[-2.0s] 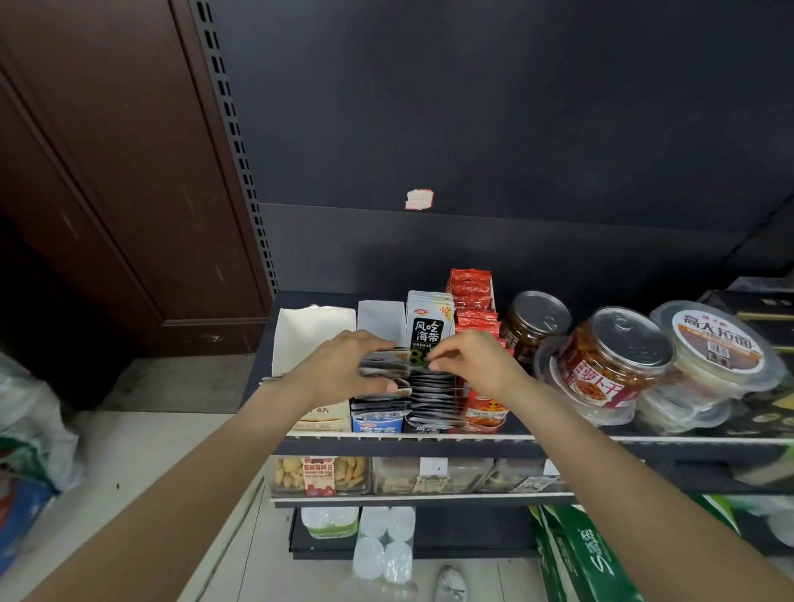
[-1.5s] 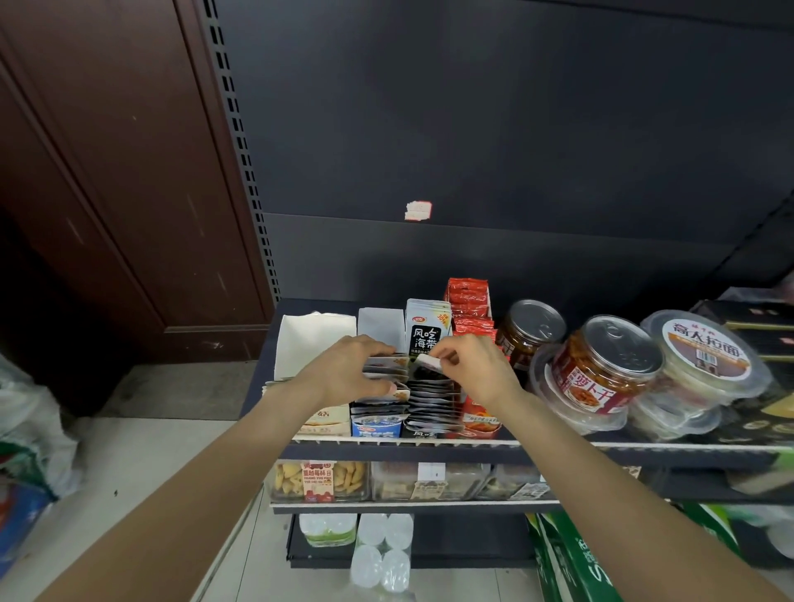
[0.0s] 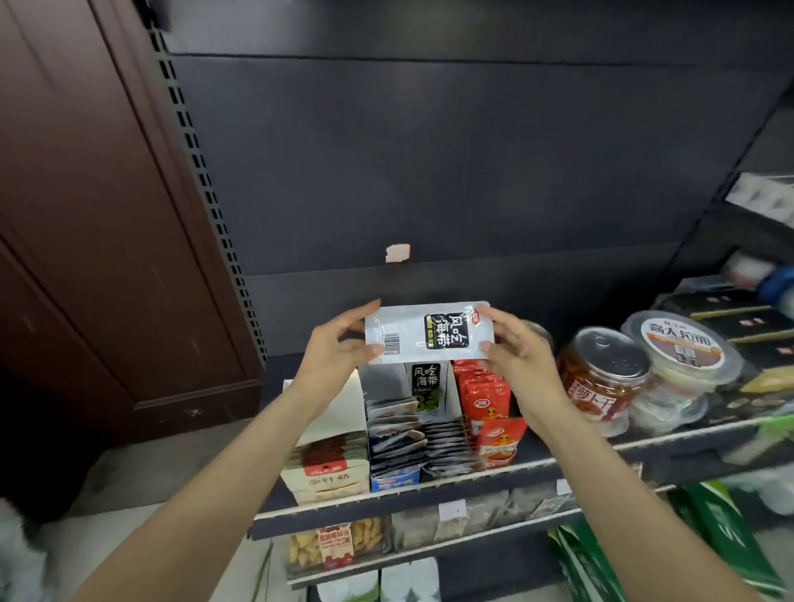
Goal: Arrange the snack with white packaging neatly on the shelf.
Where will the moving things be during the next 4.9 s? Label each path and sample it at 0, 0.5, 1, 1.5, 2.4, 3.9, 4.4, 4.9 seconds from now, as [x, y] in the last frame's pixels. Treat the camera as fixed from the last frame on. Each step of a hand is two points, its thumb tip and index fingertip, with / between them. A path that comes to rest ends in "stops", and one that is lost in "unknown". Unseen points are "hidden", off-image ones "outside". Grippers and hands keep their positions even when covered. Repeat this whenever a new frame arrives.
white kelp snack packet: [429, 331] [429, 347] [465, 362] [442, 362] [427, 383] stops
white kelp snack packet: hidden hidden hidden hidden hidden [460, 361] [469, 333] [462, 344]
left hand: [381, 347]/[380, 300] [377, 354]/[378, 321] [397, 396]/[376, 340] [397, 399]/[379, 348] [406, 394]/[400, 360] [402, 360]/[401, 351] [408, 346]/[410, 326] [406, 356]/[403, 304]
right hand: [480, 344]/[475, 308] [485, 343]/[476, 335] [498, 323]/[493, 323] [461, 324]/[453, 320] [437, 379]/[433, 373] [505, 335]/[498, 327] [535, 343]/[520, 326] [514, 360]/[517, 319]

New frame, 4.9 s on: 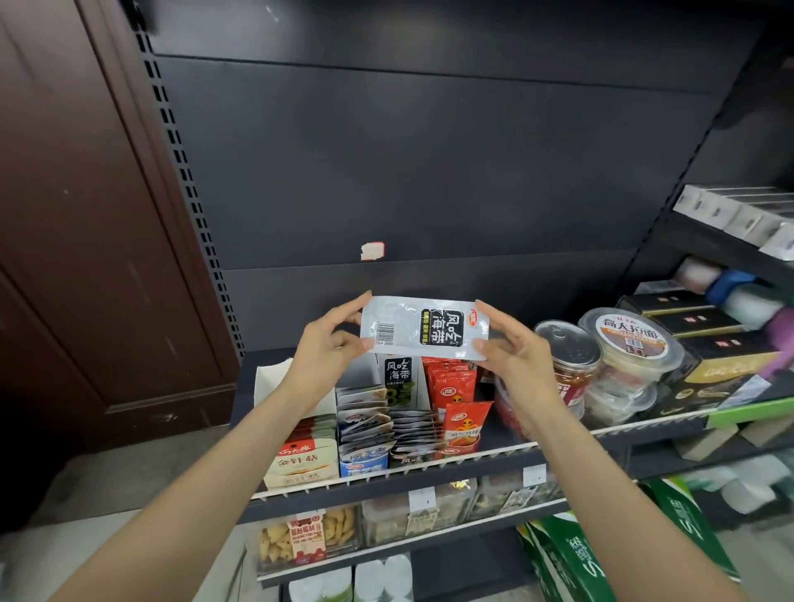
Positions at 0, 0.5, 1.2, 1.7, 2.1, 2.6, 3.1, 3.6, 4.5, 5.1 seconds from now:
white kelp snack packet: [424, 328] [418, 329] [406, 358] [391, 371] stops
white kelp snack packet: hidden hidden hidden hidden hidden [409, 414] [413, 395] [413, 345] [411, 333] [420, 358]
left hand: [372, 339]/[370, 291] [363, 348]/[371, 331] [369, 387]/[352, 333] [368, 388]/[349, 340] [374, 387]/[369, 345] [379, 434]/[377, 381] [379, 418]/[372, 379] [366, 337]/[373, 354] [377, 351]/[363, 301] [370, 353]/[365, 336]
right hand: [472, 344]/[475, 306] [467, 327]/[459, 310] [427, 330]/[417, 327] [406, 344]/[395, 344] [405, 364]/[398, 350] [418, 410]/[403, 401] [427, 382]/[417, 375] [450, 326]/[444, 322] [457, 348]/[456, 312] [453, 326]/[450, 320]

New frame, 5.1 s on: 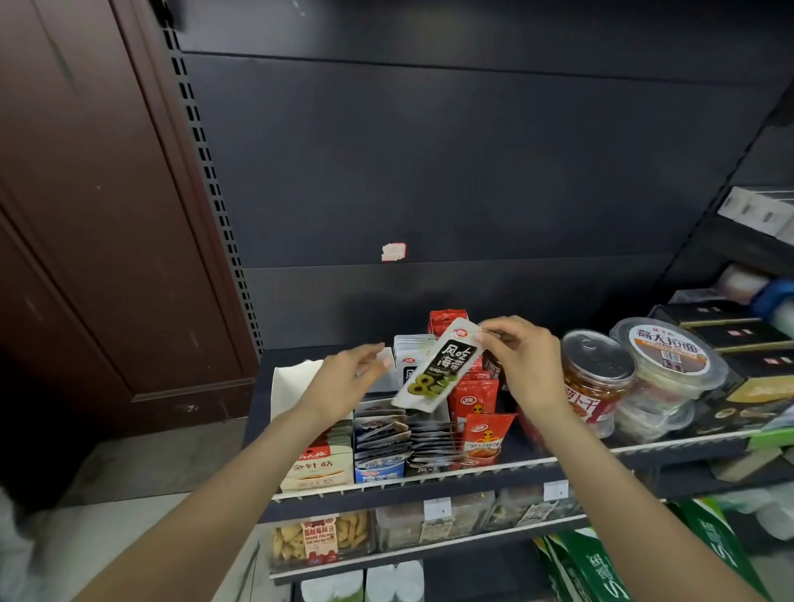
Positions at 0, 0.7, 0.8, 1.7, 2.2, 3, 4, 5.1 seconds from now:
white kelp snack packet: [440, 366] [426, 365] [418, 373] [412, 385] stops
white kelp snack packet: hidden hidden hidden hidden [422, 425] [433, 347] [423, 325] [431, 371]
left hand: [389, 359]/[384, 340] [395, 430]/[398, 384] [395, 430]/[397, 383] [401, 439]/[397, 385] [401, 446]/[396, 389] [390, 330]/[398, 353] [393, 338]/[373, 285] [396, 441]/[397, 389]
right hand: [477, 334]/[474, 328] [449, 334]/[440, 327] [441, 346]/[431, 339] [430, 403]/[425, 387] [446, 414]/[429, 398] [477, 320]/[472, 317] [472, 358]/[472, 306] [455, 352]/[448, 347]

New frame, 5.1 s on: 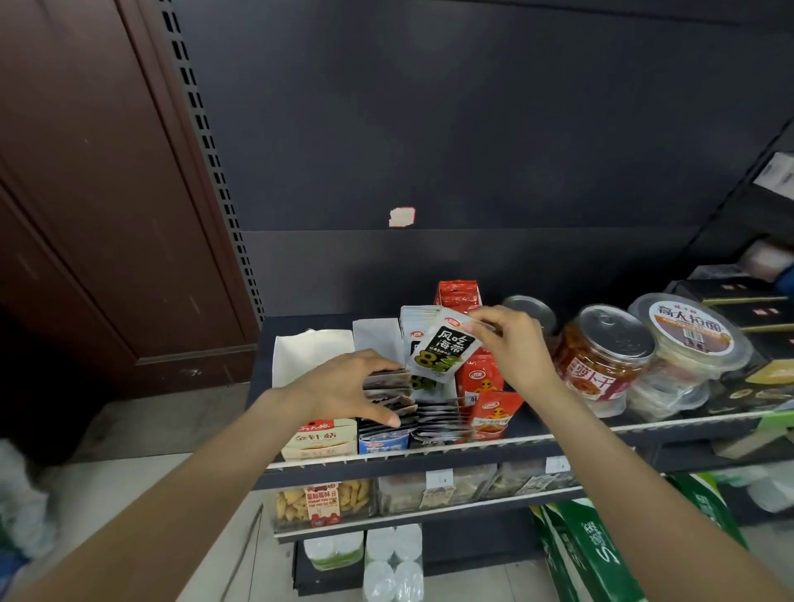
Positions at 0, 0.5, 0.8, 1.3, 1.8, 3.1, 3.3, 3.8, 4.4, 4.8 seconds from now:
white kelp snack packet: [444, 345] [419, 365] [415, 362] [424, 368] [424, 368] [424, 368] [424, 368] [424, 368] [424, 368] hidden
white kelp snack packet: hidden hidden hidden [431, 408] [451, 370] [470, 335] [466, 332] [465, 327] [444, 368] [424, 365]
left hand: [402, 415]/[403, 361] [402, 415]/[402, 361] [402, 415]/[400, 354] [400, 418]/[397, 362] [402, 386]/[396, 359] [399, 337]/[403, 279] [398, 334]/[399, 276] [397, 324]/[404, 314] [405, 421]/[407, 363] [404, 420]/[407, 361]
right hand: [466, 324]/[459, 319] [440, 336]/[429, 333] [440, 340]/[433, 316] [460, 393]/[443, 386] [487, 330]/[478, 327] [513, 348]/[517, 305] [512, 345]/[514, 303] [513, 321]/[508, 316] [466, 334]/[453, 327] [445, 332]/[438, 330]

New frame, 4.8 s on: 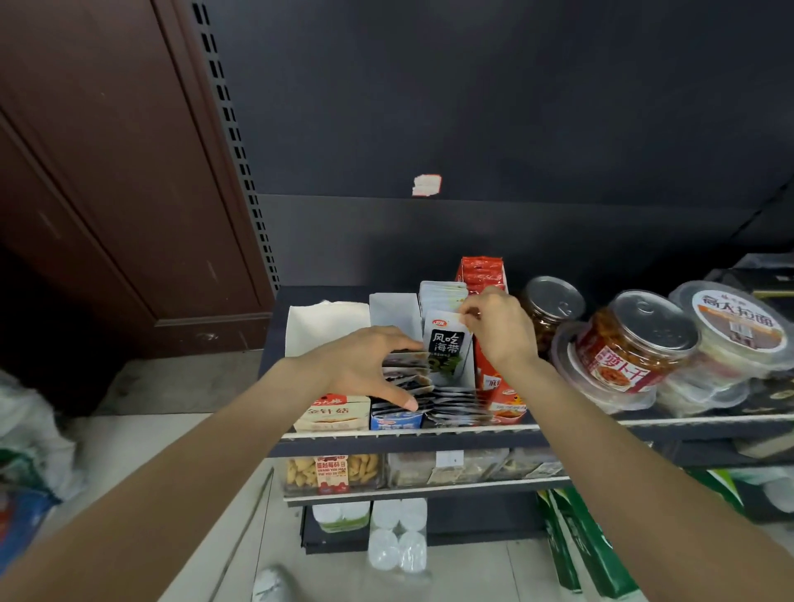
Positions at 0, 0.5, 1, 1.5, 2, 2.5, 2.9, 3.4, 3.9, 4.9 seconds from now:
white kelp snack packet: hidden hidden [457, 397] [485, 352] [504, 305] [528, 309] [531, 313] [515, 318] [454, 351] [451, 362]
left hand: [419, 400]/[425, 339] [423, 399]/[428, 336] [417, 396]/[422, 341] [426, 352]/[435, 312] [416, 276]/[432, 287] [440, 302]/[446, 252] [440, 305]/[448, 261] [429, 323]/[421, 296] [417, 406]/[428, 340] [419, 405]/[425, 344]
right hand: [466, 312]/[459, 309] [469, 332]/[461, 318] [477, 375]/[455, 368] [523, 303]/[511, 296] [561, 293]/[558, 287] [555, 331]/[565, 287] [582, 324]/[569, 290] [536, 291]/[530, 286] [474, 321]/[461, 314] [468, 383]/[458, 369]

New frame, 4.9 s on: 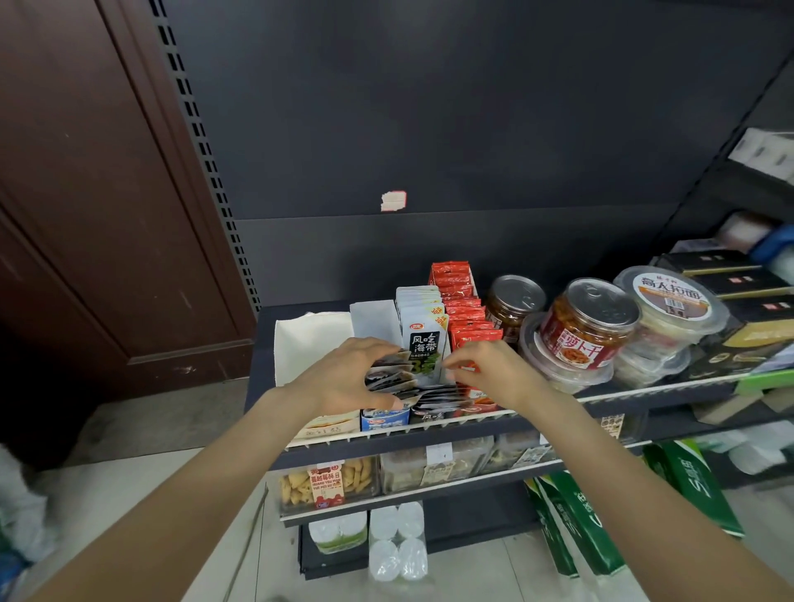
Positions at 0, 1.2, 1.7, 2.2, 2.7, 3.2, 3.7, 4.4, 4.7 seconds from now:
white kelp snack packet: hidden [456, 291] [442, 297] [444, 290] [446, 298] [457, 335] [425, 348] stops
left hand: [404, 397]/[405, 342] [391, 294]/[403, 316] [399, 308]/[387, 258] [399, 305]/[387, 245] [396, 312]/[387, 284] [406, 394]/[403, 331] [401, 395]/[403, 345] stops
right hand: [447, 373]/[437, 363] [504, 281]/[496, 276] [502, 302]/[486, 279] [489, 309]/[497, 264] [490, 303]/[483, 284] [481, 312]/[477, 314] [443, 318]/[430, 316] [449, 362]/[434, 348] [455, 379]/[439, 375]

